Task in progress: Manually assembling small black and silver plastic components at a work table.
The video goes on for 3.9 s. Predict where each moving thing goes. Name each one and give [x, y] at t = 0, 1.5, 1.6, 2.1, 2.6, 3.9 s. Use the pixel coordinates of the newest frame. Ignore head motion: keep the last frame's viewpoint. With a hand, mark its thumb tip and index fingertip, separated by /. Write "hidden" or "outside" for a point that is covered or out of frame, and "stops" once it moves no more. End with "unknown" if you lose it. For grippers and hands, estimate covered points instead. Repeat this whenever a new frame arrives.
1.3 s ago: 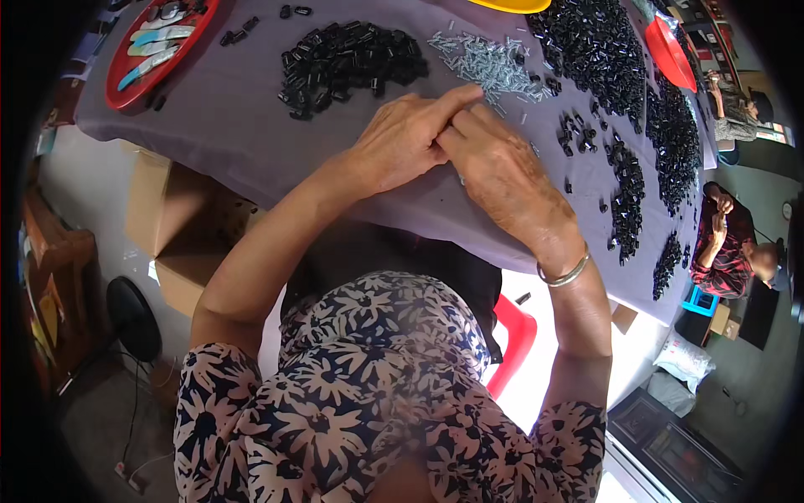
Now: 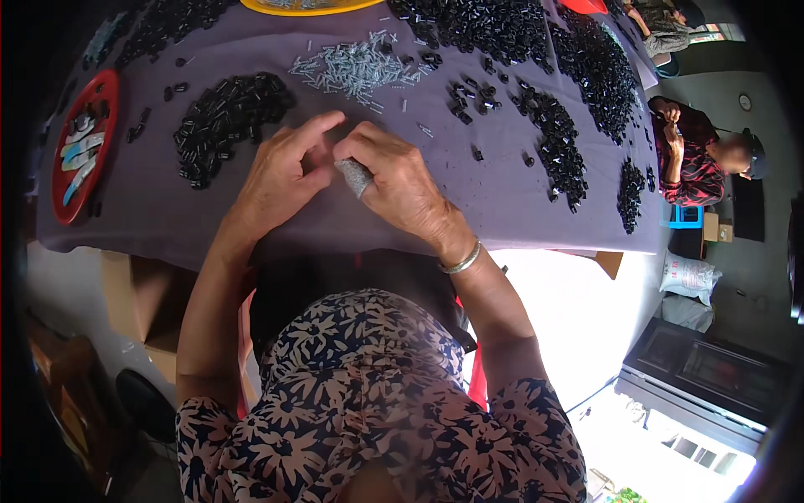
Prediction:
left hand: [329, 169]/[342, 117] [358, 171]/[356, 163] [359, 171]/[356, 158] [358, 170]/[348, 159] [354, 173]/[344, 163] [269, 126]/[276, 88]
right hand: [349, 163]/[341, 152] [400, 158]/[360, 145] [406, 160]/[358, 147] [382, 159]/[354, 149] [360, 162]/[359, 159] [509, 200]/[512, 195]

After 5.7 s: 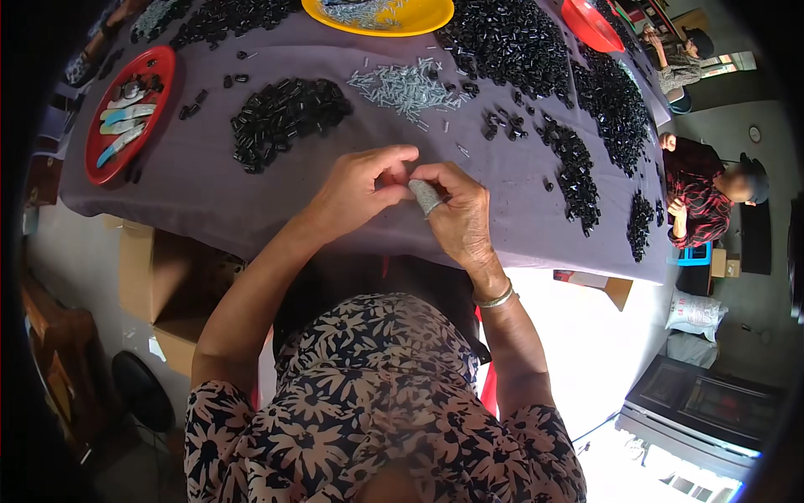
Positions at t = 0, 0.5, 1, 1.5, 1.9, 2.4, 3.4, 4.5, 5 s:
left hand: [404, 194]/[414, 154] [401, 186]/[407, 175] [400, 193]/[401, 184] [404, 189]/[402, 183] [407, 189]/[403, 183] [405, 184]/[402, 176] [397, 186]/[397, 179] [407, 188]/[408, 181] [408, 189]/[406, 183]
right hand: [416, 185]/[416, 174] [427, 187]/[424, 175] [468, 158]/[475, 148] [430, 185]/[431, 179] [427, 181]/[417, 171] [431, 187]/[409, 180] [550, 185]/[550, 177] [437, 179]/[423, 163] [433, 182]/[415, 172]

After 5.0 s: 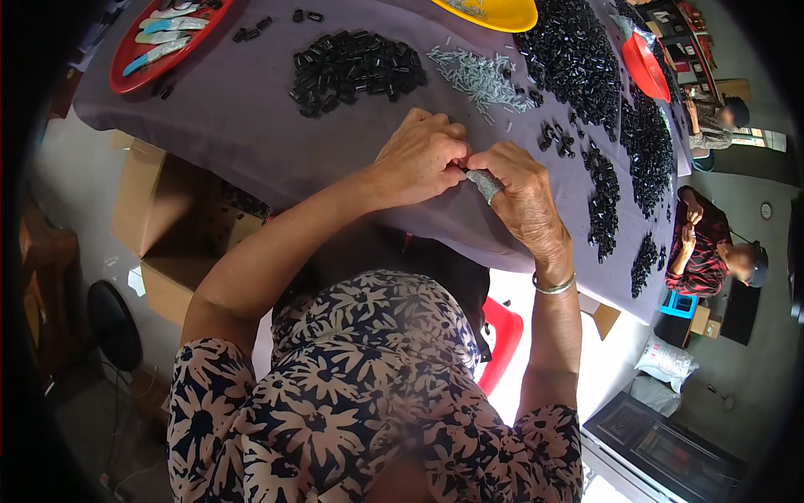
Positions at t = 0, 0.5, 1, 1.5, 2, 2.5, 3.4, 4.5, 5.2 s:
left hand: [457, 175]/[457, 169] [467, 173]/[489, 142] [460, 178]/[485, 141] [455, 178]/[478, 144] [454, 182]/[479, 158] [464, 190]/[488, 160] [379, 67]/[392, 53] [471, 184]/[433, 180] [466, 177]/[476, 162]
right hand: [487, 175]/[474, 160] [472, 174]/[471, 165] [462, 171]/[463, 166] [468, 176]/[460, 179] [460, 176]/[467, 182] [466, 180]/[463, 178] [546, 193]/[546, 188] [543, 136]/[544, 128] [468, 175]/[478, 166]

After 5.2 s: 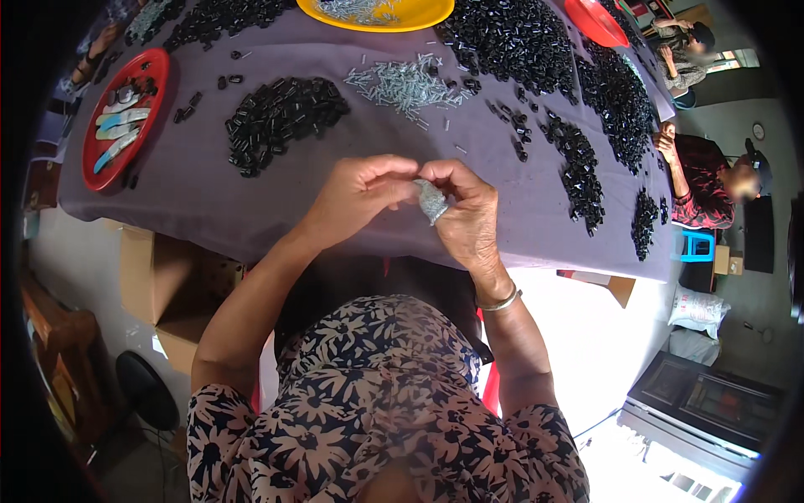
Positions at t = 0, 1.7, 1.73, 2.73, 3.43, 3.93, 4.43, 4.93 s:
small black plastic component: hidden [407, 168] [407, 168] hidden [397, 182] [399, 180] stops
left hand: [411, 191]/[419, 172] [407, 177]/[400, 165] [407, 177]/[400, 166] [394, 176]/[392, 166] [396, 190]/[395, 179] stops
right hand: [410, 189]/[417, 177] [415, 161]/[415, 156] [415, 161]/[416, 157] [401, 170]/[404, 162] [520, 161]/[526, 147] [533, 161]/[525, 146] [507, 160]/[506, 145] [434, 181]/[410, 168]

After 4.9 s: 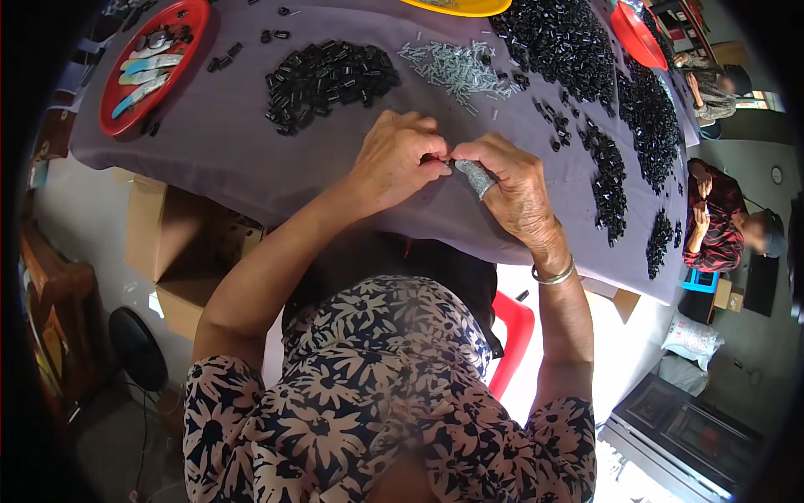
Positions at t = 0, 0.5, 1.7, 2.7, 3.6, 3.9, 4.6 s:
left hand: [443, 170]/[437, 161] [443, 170]/[436, 159] [427, 172]/[427, 161] [407, 134]/[422, 114] [431, 151]/[441, 121] [427, 159]/[443, 118] [434, 157]/[435, 146]
right hand: [479, 168]/[459, 150] [467, 165]/[454, 153] [436, 172]/[434, 170] [563, 130]/[566, 120] [468, 157]/[468, 146] [450, 159]/[447, 145] [525, 127]/[526, 121]

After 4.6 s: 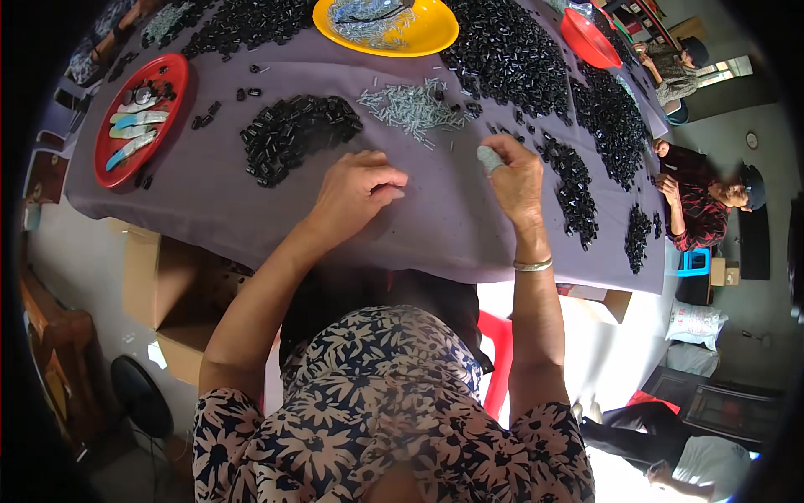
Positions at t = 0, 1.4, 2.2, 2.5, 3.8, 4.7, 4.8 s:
right hand: [481, 152]/[482, 146] [413, 184]/[405, 177] [418, 191]/[405, 181] [409, 189]/[404, 182] [521, 163]/[525, 154] [448, 189]/[411, 172] [450, 191]/[410, 173]

